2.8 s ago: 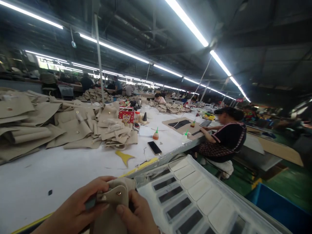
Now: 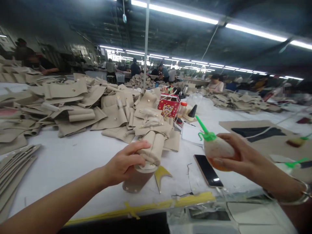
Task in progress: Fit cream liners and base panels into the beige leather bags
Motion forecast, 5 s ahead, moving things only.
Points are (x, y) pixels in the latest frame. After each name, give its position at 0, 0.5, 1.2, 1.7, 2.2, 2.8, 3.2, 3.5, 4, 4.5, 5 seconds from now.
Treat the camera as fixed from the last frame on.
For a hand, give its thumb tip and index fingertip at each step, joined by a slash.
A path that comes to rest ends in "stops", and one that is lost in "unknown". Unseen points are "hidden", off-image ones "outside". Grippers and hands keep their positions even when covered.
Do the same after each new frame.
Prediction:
beige leather bag: (144, 162) (129, 173) (127, 173) (128, 174) (128, 173) (127, 173) (126, 176) (126, 174) (126, 173) stops
amber glue bottle with green nozzle: (218, 151) (194, 180) (176, 190) (171, 184) (178, 188) (178, 185) (174, 189) (173, 183) (172, 188) (171, 185) (172, 184)
left hand: (140, 163)/(144, 168) (130, 163)/(137, 169) (133, 162)/(139, 168) (137, 163)/(142, 168) (138, 162)/(144, 167) (134, 161)/(142, 166) (134, 162)/(142, 166) (132, 162)/(141, 166) (134, 162)/(140, 167) stops
right hand: (214, 158)/(212, 139) (191, 204)/(176, 169) (162, 229)/(147, 203) outside/(140, 222) (159, 233)/(149, 223) (196, 215)/(162, 174) outside/(141, 196) (154, 204)/(156, 163) (154, 215)/(136, 193) (155, 218)/(138, 212) (156, 220)/(140, 218)

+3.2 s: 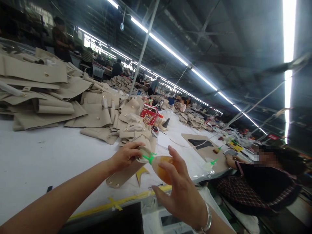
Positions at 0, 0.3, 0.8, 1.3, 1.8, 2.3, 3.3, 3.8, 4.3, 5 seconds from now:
amber glue bottle with green nozzle: (164, 168) (164, 164) (163, 166) (160, 166) (161, 165) (172, 176) (165, 160) (162, 159) (166, 159) (167, 155)
left hand: (137, 155)/(142, 158) (134, 155)/(142, 157) (136, 155)/(141, 158) (135, 156)/(140, 158) (135, 156)/(141, 159) (132, 156)/(138, 159) (133, 156)/(136, 158) (134, 156)/(136, 158) (133, 156)/(135, 158) (131, 156)/(133, 158)
right hand: (160, 183)/(158, 165) (160, 170)/(165, 150) (164, 172)/(155, 164) (162, 175)/(155, 173) (163, 175)/(157, 175) (177, 180)/(169, 166) (168, 166)/(161, 152) (168, 165)/(159, 152) (167, 164)/(158, 149) (166, 161)/(162, 147)

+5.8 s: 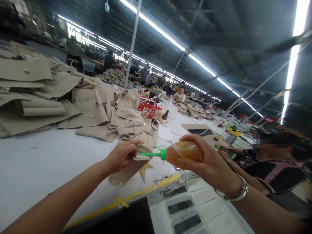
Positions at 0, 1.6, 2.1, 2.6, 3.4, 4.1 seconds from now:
beige leather bag: (132, 162) hidden hidden (146, 153) (134, 162) (133, 162)
amber glue bottle with green nozzle: (182, 154) (208, 164) (198, 156) (191, 151) (188, 152) (188, 152)
right hand: (176, 160)/(179, 142) (221, 160)/(210, 159) unknown

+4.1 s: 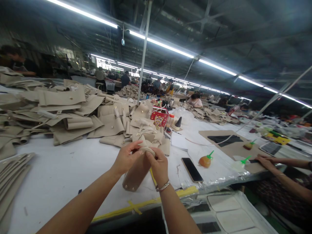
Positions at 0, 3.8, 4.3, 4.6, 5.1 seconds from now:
left hand: (142, 151)/(143, 141) outside outside outside outside

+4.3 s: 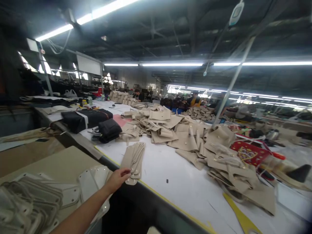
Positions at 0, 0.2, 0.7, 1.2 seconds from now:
beige leather bag: (130, 131) (130, 131) (130, 131) (137, 125)
left hand: (130, 175)/(131, 173) (130, 156)/(129, 153) (130, 138)/(128, 133) (140, 121)/(137, 122)

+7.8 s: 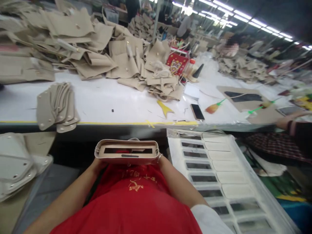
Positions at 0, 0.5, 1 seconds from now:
beige leather bag: (127, 158) (135, 157) (126, 158)
cream slotted base liner: (127, 151) (135, 150) (125, 151)
left hand: (113, 147)/(113, 146) (113, 145)/(112, 144) (96, 136)/(106, 146)

